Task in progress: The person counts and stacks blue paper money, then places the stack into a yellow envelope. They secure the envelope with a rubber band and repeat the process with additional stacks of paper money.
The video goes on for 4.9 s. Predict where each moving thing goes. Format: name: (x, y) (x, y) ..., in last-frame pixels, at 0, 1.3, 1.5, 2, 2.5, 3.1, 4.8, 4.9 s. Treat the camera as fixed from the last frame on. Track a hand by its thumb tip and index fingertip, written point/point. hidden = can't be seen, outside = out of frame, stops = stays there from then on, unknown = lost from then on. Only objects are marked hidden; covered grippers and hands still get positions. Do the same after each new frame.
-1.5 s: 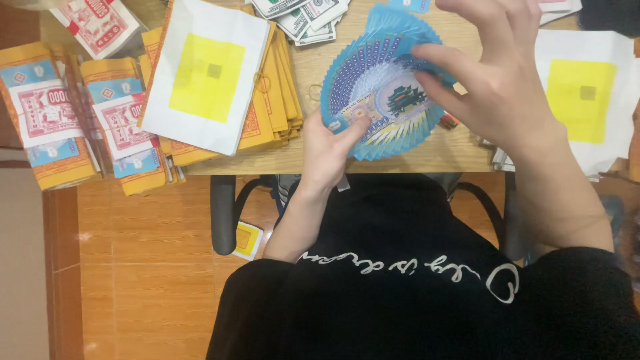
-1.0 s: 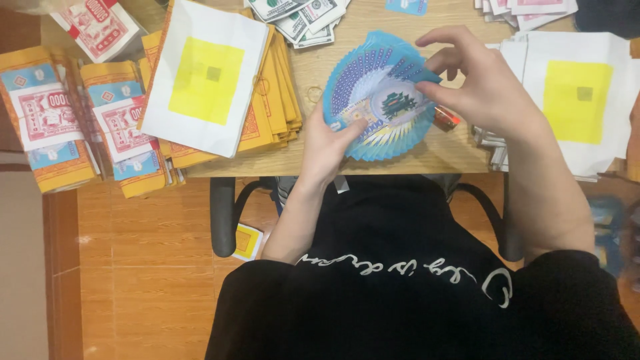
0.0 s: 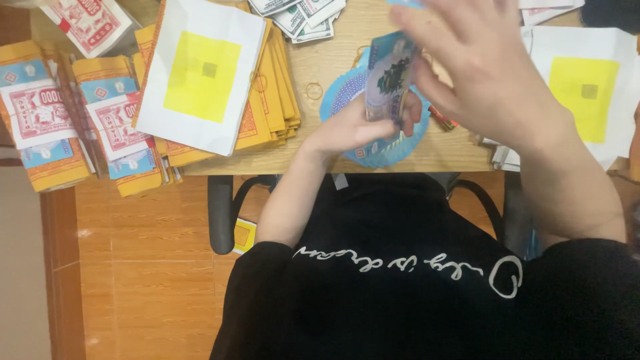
small stack of blue paper money: (390, 76) (428, 66) (425, 66) (428, 64) (429, 68) (418, 114) hidden hidden
left hand: (394, 129)/(413, 121) (419, 79)/(407, 107) (396, 64)/(368, 104) (409, 72)/(414, 74) (406, 76)/(401, 100) (440, 122)/(454, 118) (379, 135)/(381, 143) (377, 136)/(381, 144)
right hand: (421, 48)/(400, 17) (422, 37)/outside unknown

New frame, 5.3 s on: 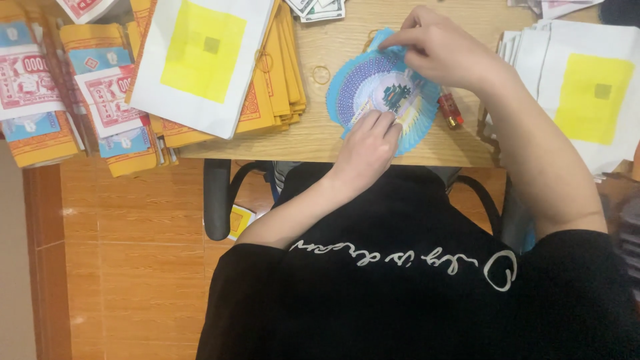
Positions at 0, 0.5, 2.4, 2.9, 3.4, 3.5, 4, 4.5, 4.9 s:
left hand: (387, 129)/(389, 137) (386, 129)/(390, 136) (385, 76)/(381, 17) (389, 123)/(398, 115) (381, 128)/(388, 124) (383, 129)/(388, 125) (380, 130)/(387, 125) (381, 128)/(385, 128) (405, 105)/(413, 75)

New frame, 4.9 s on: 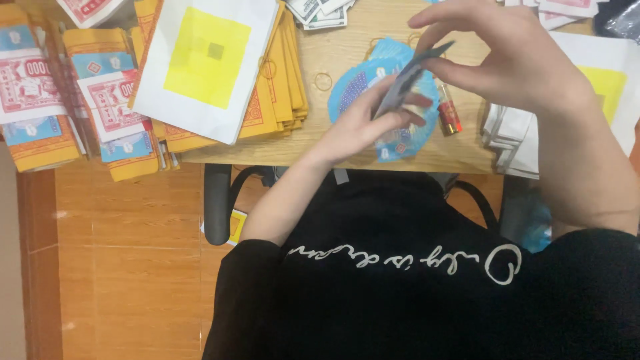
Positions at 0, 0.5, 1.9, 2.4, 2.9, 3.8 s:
small stack of blue paper money: (406, 82) (400, 75) (396, 52) hidden hidden hidden
left hand: (408, 116)/(416, 87) (398, 115)/(429, 83) (349, 33)/(353, 17) (400, 128)/(401, 128) (386, 127)/(389, 131) (390, 125)/(390, 131)
right hand: (426, 62)/(413, 28) (445, 49)/(416, 12) (433, 49)/(433, 62) unknown

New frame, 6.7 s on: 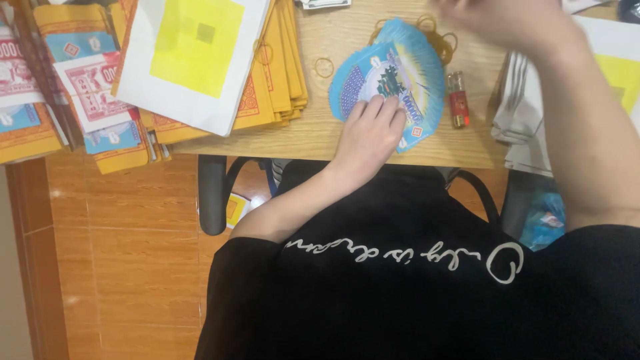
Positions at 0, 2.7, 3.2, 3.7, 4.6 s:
fan of blue paper money: (388, 85) (424, 81) (421, 80) (422, 82) (414, 84)
left hand: (397, 112)/(395, 115) (413, 99)/(373, 130) (411, 98)/(370, 131) (412, 99)/(375, 132) (405, 100)/(382, 127)
right hand: (412, 26)/(409, 21) (441, 55)/(461, 18) (442, 53)/(458, 16) unknown

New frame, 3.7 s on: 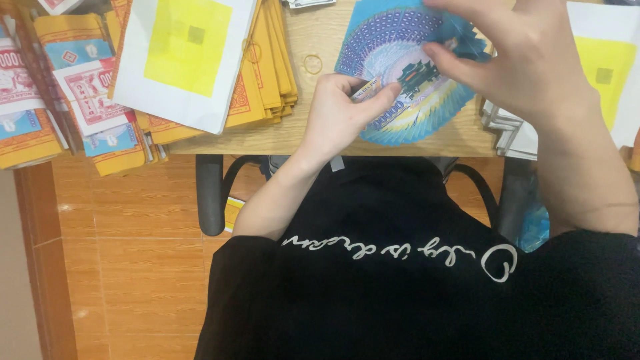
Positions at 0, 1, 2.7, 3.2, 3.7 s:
fan of blue paper money: (410, 72) (403, 75) (388, 97) stops
left hand: (399, 87)/(365, 121) (392, 88)/(372, 117) (382, 88)/(410, 61) (360, 87)/(375, 68) (378, 110)/(379, 110)

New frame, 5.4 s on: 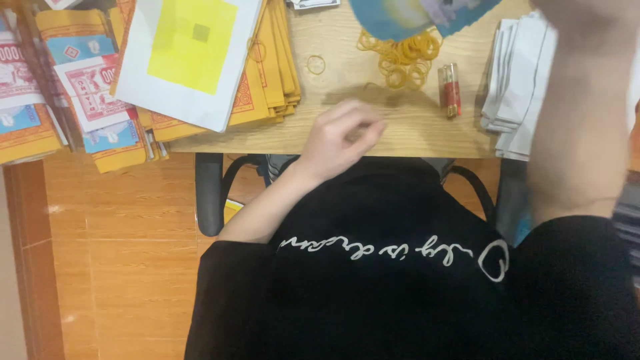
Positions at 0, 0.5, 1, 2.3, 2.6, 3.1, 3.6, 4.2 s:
fan of blue paper money: hidden (398, 47) (409, 69) hidden hidden (362, 84) stops
small stack of blue paper money: hidden hidden hidden (413, 90) (407, 89) (416, 96) (418, 110) (402, 137)
left hand: (385, 127)/(379, 117) (406, 70)/(403, 63) (402, 94)/(402, 86) (406, 65)/(395, 91) (411, 69)/(405, 59) (405, 69)/(374, 111) (423, 136)/(445, 98) (416, 130)/(431, 109)

